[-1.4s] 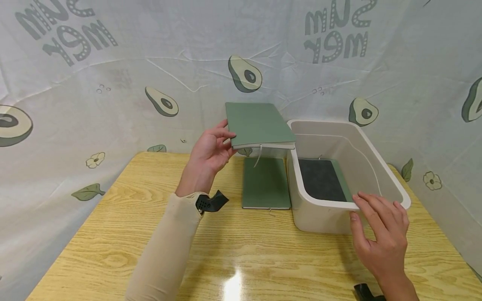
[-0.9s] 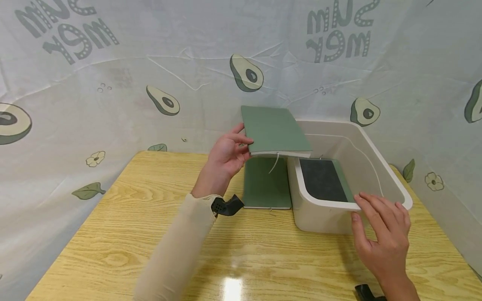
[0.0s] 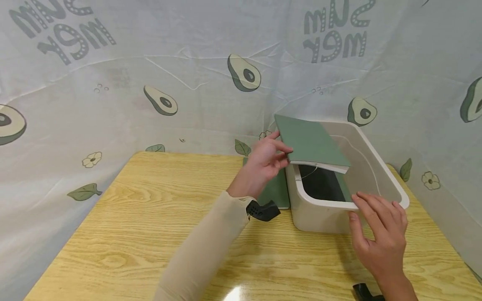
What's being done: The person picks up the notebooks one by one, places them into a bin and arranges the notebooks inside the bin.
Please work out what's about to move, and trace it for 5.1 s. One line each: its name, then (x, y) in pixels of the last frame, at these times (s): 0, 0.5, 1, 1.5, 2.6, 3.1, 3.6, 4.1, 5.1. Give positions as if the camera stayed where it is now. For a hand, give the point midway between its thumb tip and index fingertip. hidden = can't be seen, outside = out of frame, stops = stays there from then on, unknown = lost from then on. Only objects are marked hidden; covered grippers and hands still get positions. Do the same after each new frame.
green notebook: (311, 144) (321, 150) (330, 150) (330, 150) (340, 155) (343, 163) (324, 179) stops
left hand: (279, 140) (293, 146) (300, 145) (302, 144) (319, 148) (327, 156) (330, 130) (314, 125) (310, 123)

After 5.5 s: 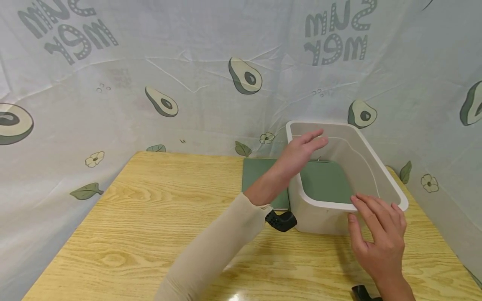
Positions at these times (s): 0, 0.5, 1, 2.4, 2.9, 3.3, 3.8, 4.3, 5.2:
left hand: (319, 134) (299, 142) (273, 148) unknown

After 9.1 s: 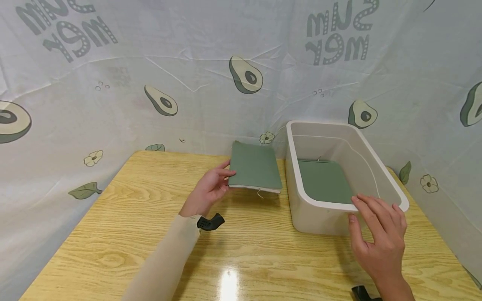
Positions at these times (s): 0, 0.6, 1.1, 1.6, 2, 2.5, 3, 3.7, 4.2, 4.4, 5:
green notebook: (255, 166) (252, 144) (254, 134) (259, 129) (261, 130) (276, 132) (299, 139) (320, 149) (332, 151) (336, 152) (343, 157)
left hand: (228, 165) (222, 144) (224, 133) (230, 127) (231, 128) (246, 132) (271, 135) (295, 143) (310, 143) (316, 145) (324, 149)

